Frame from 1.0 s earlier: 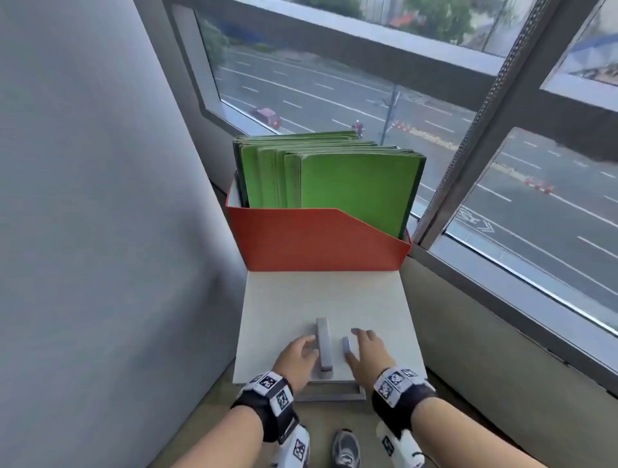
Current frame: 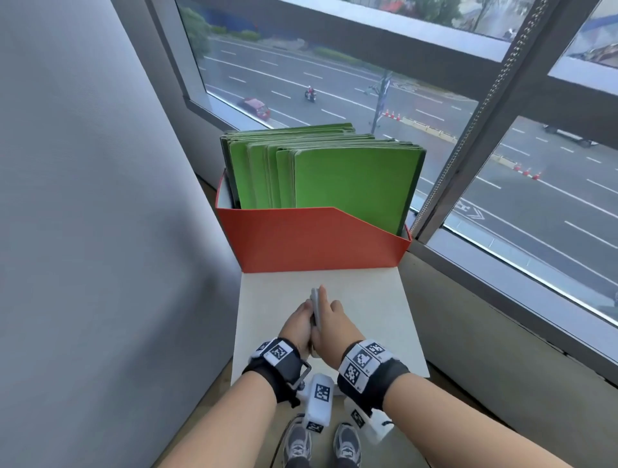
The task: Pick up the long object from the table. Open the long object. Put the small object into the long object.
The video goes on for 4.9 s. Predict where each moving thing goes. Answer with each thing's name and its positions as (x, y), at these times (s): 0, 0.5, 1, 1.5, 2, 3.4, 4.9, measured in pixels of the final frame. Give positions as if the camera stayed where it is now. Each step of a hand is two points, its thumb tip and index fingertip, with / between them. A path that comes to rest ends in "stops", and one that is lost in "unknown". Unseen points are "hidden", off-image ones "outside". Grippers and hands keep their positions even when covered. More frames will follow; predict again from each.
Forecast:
grey stapler: (315, 311) (324, 326) (327, 310) (311, 311) (313, 302) (318, 304) (324, 315)
small strip of staples: (348, 350) (348, 350) (348, 350) (348, 350) hidden (320, 309) hidden
left hand: (313, 298)/(328, 308) (317, 302)/(330, 310) (323, 318)/(339, 319) (303, 311)/(320, 308) (310, 308)/(318, 297) (316, 304)/(324, 296) (321, 319)/(329, 307)
right hand: (317, 323)/(321, 285) (330, 297)/(342, 310) (322, 263)/(335, 262) (334, 298)/(337, 289) (347, 359)/(348, 338) (325, 314)/(319, 304) (341, 264)/(336, 267)

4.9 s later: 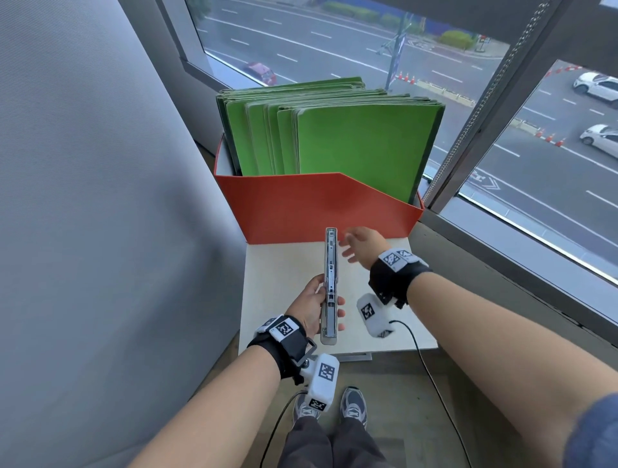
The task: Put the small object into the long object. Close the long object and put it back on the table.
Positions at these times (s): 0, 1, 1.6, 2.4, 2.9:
grey stapler: (330, 287) (324, 294) (334, 292) (366, 260) (383, 257)
left hand: (327, 290)/(335, 278) (315, 265)/(331, 278) (338, 274)/(340, 278) (374, 252)/(371, 254) (385, 254)/(381, 260)
right hand: (348, 234)/(343, 237) (332, 290)/(324, 286) (333, 304)/(342, 293) (362, 266)/(362, 259) (384, 265)/(386, 269)

